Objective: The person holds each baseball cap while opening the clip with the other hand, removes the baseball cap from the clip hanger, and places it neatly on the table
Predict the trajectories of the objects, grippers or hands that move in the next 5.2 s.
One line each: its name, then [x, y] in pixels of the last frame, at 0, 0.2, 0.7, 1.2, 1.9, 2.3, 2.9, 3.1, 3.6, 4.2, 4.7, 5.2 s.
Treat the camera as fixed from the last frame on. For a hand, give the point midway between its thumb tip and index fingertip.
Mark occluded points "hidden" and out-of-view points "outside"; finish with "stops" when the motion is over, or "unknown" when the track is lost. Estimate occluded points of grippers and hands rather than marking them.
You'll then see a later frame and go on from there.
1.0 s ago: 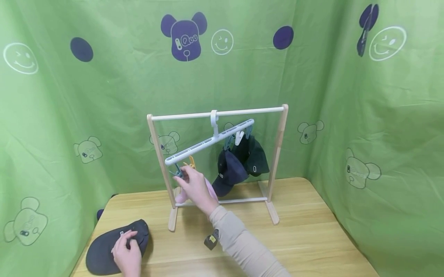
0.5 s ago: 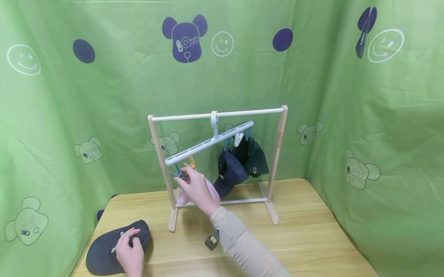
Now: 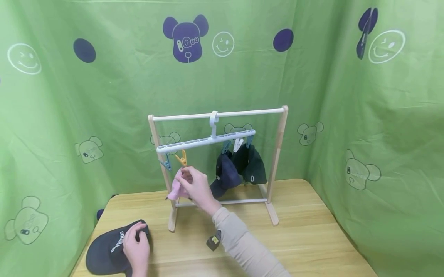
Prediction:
pink baseball cap: [179, 185] [179, 185] [179, 185] [179, 185] [179, 185] [179, 185] [179, 185] [179, 185] [189, 186] [190, 194] stops
left hand: [155, 227] [159, 224] [167, 215] [176, 205] [195, 199] [202, 198] [209, 198] [209, 198] [205, 200] [196, 203] stops
right hand: [190, 174] [192, 172] [200, 165] [201, 161] [197, 152] [193, 152] [192, 153] [192, 154] [194, 156] [195, 158] stops

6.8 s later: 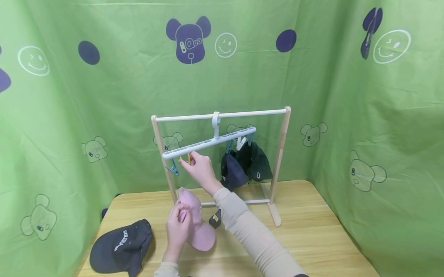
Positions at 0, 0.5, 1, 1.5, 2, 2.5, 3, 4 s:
pink baseball cap: [194, 218] [193, 218] [190, 219] [184, 222] [178, 223] [172, 226] [167, 228] [159, 236]
left hand: [200, 210] [199, 210] [195, 210] [188, 212] [182, 213] [174, 216] [168, 221] [152, 236]

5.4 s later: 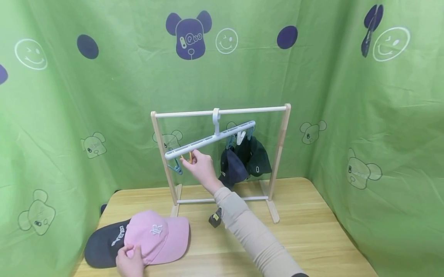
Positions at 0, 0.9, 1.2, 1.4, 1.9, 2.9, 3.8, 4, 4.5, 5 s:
left hand: [147, 245] [142, 243] [138, 237] [141, 232] [154, 221] [173, 207] [187, 200] [188, 199] [191, 200] [197, 198]
right hand: [197, 161] [197, 161] [196, 161] [196, 161] [196, 162] [199, 162] [214, 158] [218, 157] [231, 153] [236, 150]

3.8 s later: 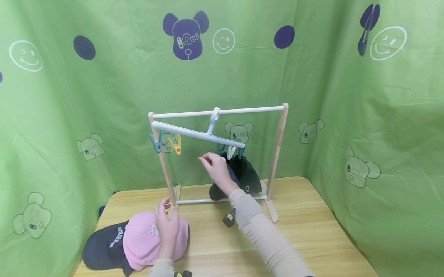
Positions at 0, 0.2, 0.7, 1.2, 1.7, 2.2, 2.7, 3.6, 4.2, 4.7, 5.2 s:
navy baseball cap: [223, 183] [223, 183] [223, 183] [223, 183] [223, 183] [223, 183] [223, 183] [223, 183] [221, 178] [222, 179] [216, 176]
left hand: [185, 201] [187, 200] [190, 200] [196, 198] [203, 196] [209, 195] [214, 192] [226, 182] [229, 182] [226, 184] [216, 182]
right hand: [212, 158] [216, 158] [229, 153] [234, 150] [233, 150] [231, 152] [230, 153] stops

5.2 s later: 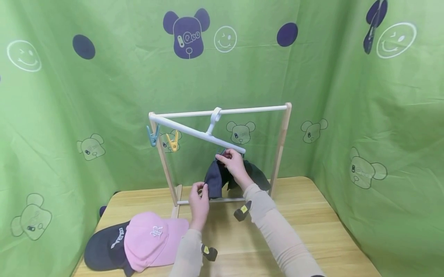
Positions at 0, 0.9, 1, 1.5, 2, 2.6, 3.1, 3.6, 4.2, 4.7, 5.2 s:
navy baseball cap: [216, 180] [210, 182] [210, 182] [209, 183] [208, 184] [208, 184] [206, 186] [201, 188] [193, 191] [188, 195] [188, 203]
left hand: [218, 183] [211, 182] [210, 182] [209, 183] [207, 185] [207, 187] [205, 188] [200, 190] [192, 195] [187, 199] [187, 205]

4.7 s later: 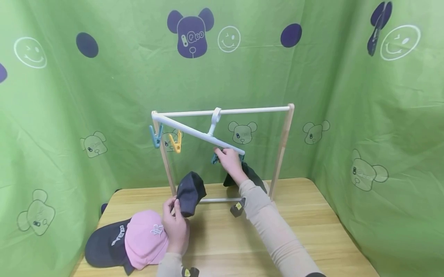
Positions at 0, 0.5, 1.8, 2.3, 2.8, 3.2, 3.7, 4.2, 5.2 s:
navy baseball cap: [190, 194] [190, 202] [199, 220] [203, 225] [206, 229] [209, 230] stops
left hand: [189, 198] [189, 204] [204, 217] [212, 223] [217, 229] [222, 233] [226, 239] [226, 238] [223, 229]

